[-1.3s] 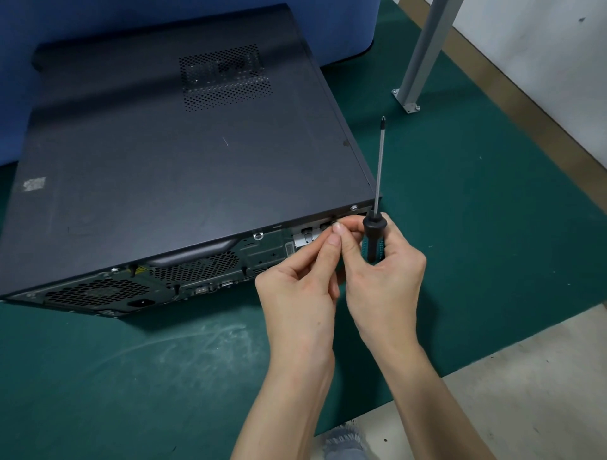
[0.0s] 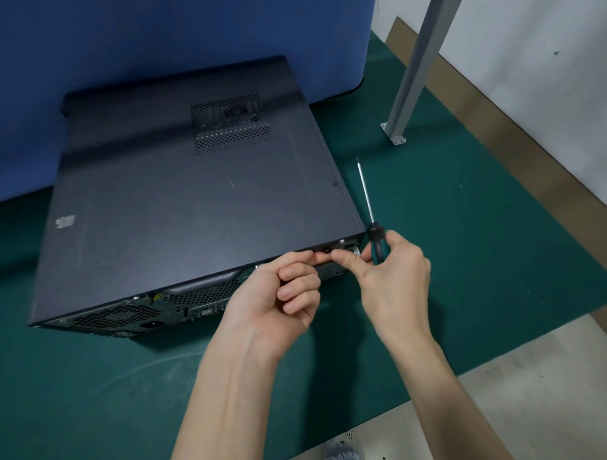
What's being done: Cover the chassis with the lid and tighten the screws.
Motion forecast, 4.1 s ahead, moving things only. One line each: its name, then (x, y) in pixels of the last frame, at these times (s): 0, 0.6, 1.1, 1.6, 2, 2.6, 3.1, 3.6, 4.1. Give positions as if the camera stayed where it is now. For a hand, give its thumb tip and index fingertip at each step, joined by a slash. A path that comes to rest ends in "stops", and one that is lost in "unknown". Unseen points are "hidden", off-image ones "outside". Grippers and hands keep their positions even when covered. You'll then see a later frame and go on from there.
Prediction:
screwdriver with green and black handle: (373, 221) (363, 311) (359, 311) (358, 314) (352, 318) (360, 314) (349, 320) (355, 316) (356, 311)
left hand: (314, 257)/(323, 256) (316, 261)/(321, 257) (321, 259)/(326, 262) (342, 260)/(355, 279) (373, 319)/(356, 287) (371, 321)/(363, 287) (372, 332)/(346, 284) (357, 329)/(352, 281) (373, 311)/(346, 279)
right hand: (330, 242)/(368, 259) (349, 323)/(382, 367) (343, 318)/(354, 358) (345, 348)/(368, 381) (335, 378)/(362, 392) (345, 369)/(378, 379) (321, 383)/(348, 392) (333, 370)/(366, 378) (331, 373)/(370, 379)

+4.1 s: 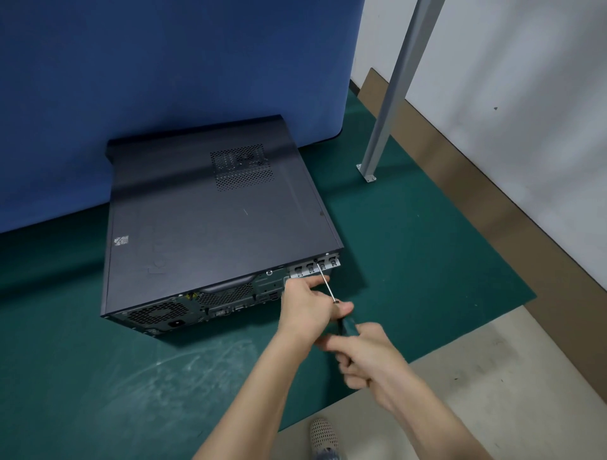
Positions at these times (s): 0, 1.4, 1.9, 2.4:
screwdriver with green and black handle: (337, 303) (332, 301) (371, 283) (345, 215)
left hand: (348, 302)/(330, 282) (336, 308)/(324, 272) (330, 257)/(321, 265) (254, 206)/(248, 213)
right hand: (320, 347)/(346, 346) (318, 342)/(339, 343) (355, 300)/(384, 323) (343, 231)/(344, 234)

